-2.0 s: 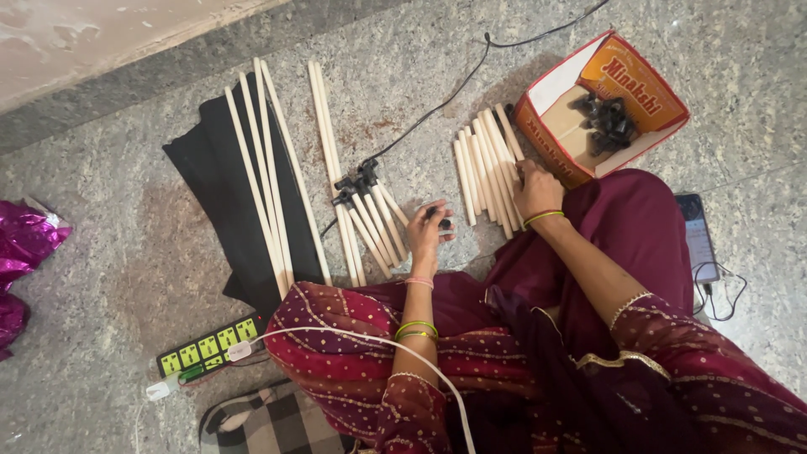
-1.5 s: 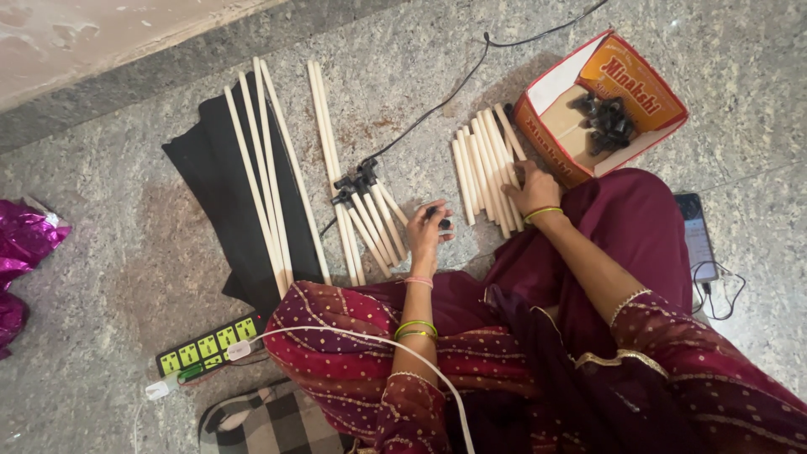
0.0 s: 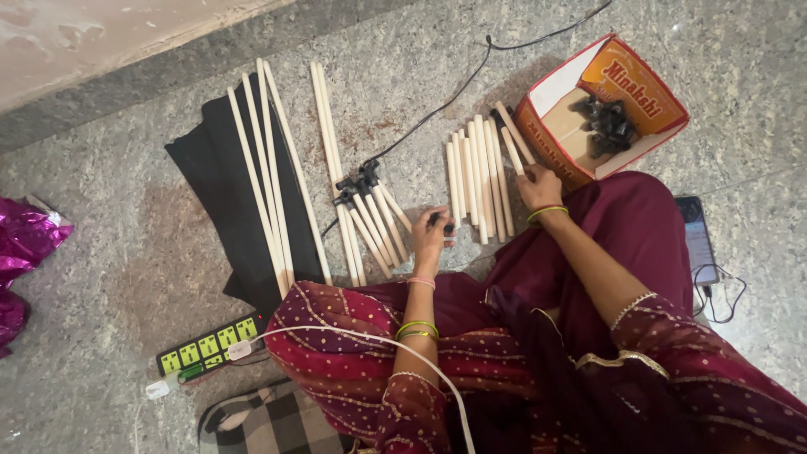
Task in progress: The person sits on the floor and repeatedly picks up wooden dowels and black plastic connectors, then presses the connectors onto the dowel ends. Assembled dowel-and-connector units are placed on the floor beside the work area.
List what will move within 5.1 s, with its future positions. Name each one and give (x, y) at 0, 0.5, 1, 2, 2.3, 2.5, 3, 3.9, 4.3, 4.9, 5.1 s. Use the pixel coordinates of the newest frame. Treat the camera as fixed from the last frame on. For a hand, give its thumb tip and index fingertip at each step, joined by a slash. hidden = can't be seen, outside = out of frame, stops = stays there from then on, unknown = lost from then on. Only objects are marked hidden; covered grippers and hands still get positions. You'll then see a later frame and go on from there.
short dowel with black connector: (514, 154) (487, 155) (451, 220) (446, 217) (436, 212) (432, 197) (397, 213) (400, 213) (400, 213) (412, 199) (422, 203)
short wooden dowel: (453, 185) (453, 185) (453, 185) (453, 185) (453, 185) (453, 185) (453, 185) (464, 178) stops
black plastic connector: (441, 223) (443, 228) (426, 220) (418, 219) (418, 218) (432, 221) (395, 228) hidden hidden (411, 224) (424, 221)
left hand: (446, 215)/(446, 209) (439, 206)/(446, 207) (407, 202)/(407, 199) (401, 199)/(404, 189) (401, 200)/(402, 188) (453, 212)/(448, 201) (403, 218)/(370, 207) (396, 242)/(372, 220) (397, 240)/(367, 219) (420, 214)/(413, 204) (425, 213)/(420, 204)
right hand: (522, 176)/(526, 170) (514, 187)/(495, 191) (487, 236)/(477, 242) (484, 223)/(476, 237) (474, 224)/(464, 236) (462, 227)/(455, 231) (467, 233)/(457, 209) (482, 222)/(474, 199) (486, 219)/(479, 196) (480, 225)/(472, 207) (479, 226)/(479, 212)

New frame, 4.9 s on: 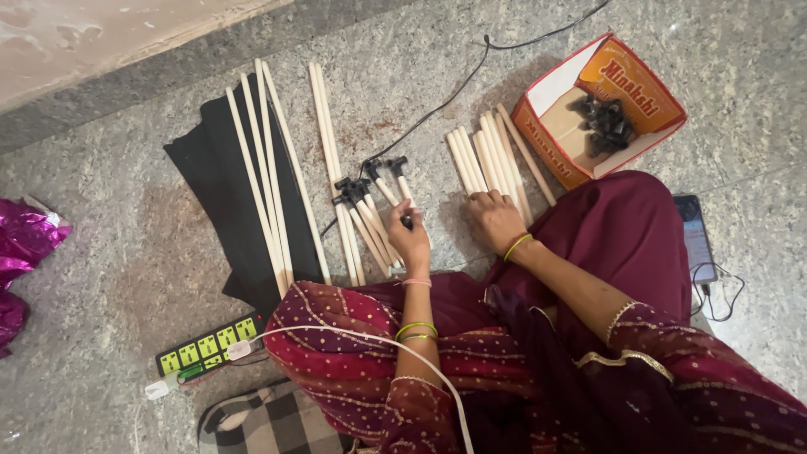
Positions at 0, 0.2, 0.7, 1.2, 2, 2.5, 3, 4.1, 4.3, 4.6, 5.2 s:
short wooden dowel: (462, 173) (462, 173) (465, 178) (458, 189) (498, 171) (452, 193) (454, 193) (455, 205) stops
black plastic connector: (407, 222) (420, 218) (422, 204) (424, 207) (413, 210) (410, 201) (411, 202) (402, 204) stops
left hand: (416, 211)/(409, 202) (421, 210)/(416, 201) (426, 210)/(412, 196) (428, 211)/(412, 196) (421, 213)/(399, 195) (407, 206)/(402, 193) (407, 203)/(407, 192) (390, 207)/(402, 197) stops
right hand: (476, 222)/(469, 204) (475, 223)/(475, 209) (472, 224)/(476, 216) (476, 226)/(482, 216) (481, 213)/(481, 205) (478, 216)/(473, 211) (473, 209)/(479, 211) (479, 212)/(476, 203) stops

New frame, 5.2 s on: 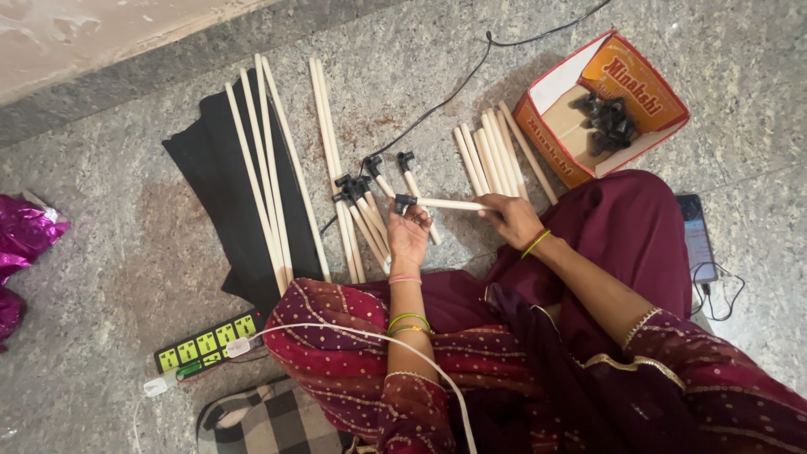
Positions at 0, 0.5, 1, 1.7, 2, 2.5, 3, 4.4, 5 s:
short wooden dowel: (455, 204) (454, 209) (452, 206) (452, 212) (450, 217) (446, 220) (450, 210) (449, 221) (449, 227)
black plastic connector: (403, 202) (403, 201) (402, 203) (402, 210) (405, 208) (398, 209) (405, 205) (405, 219) (408, 219)
left hand: (391, 201)/(409, 198) (390, 199)/(410, 202) (392, 211)/(382, 194) (403, 199)/(404, 196) (394, 199)/(400, 197) (375, 202)/(391, 192) (387, 200)/(392, 186) (385, 206)/(403, 204) (394, 203)/(404, 208)
right hand: (481, 214)/(477, 202) (477, 221)/(469, 208) (481, 217)/(472, 203) (472, 220)/(468, 207) (470, 226)/(468, 216) (466, 228)/(463, 222) (476, 217)/(467, 204) (474, 231)/(464, 213) (465, 233)/(464, 225)

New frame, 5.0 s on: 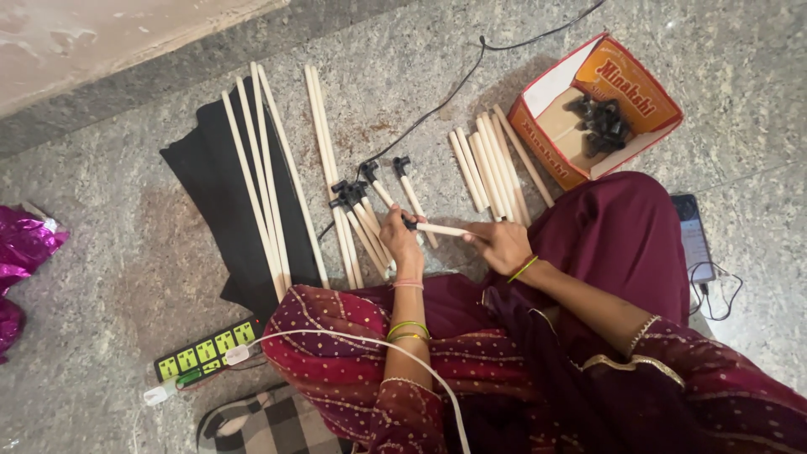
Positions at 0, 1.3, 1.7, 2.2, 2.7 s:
short wooden dowel: (449, 231) (430, 213) (394, 217) stops
black plastic connector: (409, 223) (391, 179) (366, 189) (384, 179) (385, 179)
left hand: (394, 207)/(404, 213) (434, 213)/(411, 197) (400, 222)/(364, 203) (402, 234)/(382, 216) (406, 229)/(387, 214)
right hand: (465, 237)/(464, 229) (463, 241)/(458, 223) (467, 239)/(460, 223) (471, 231)/(465, 216) (510, 188)/(504, 172)

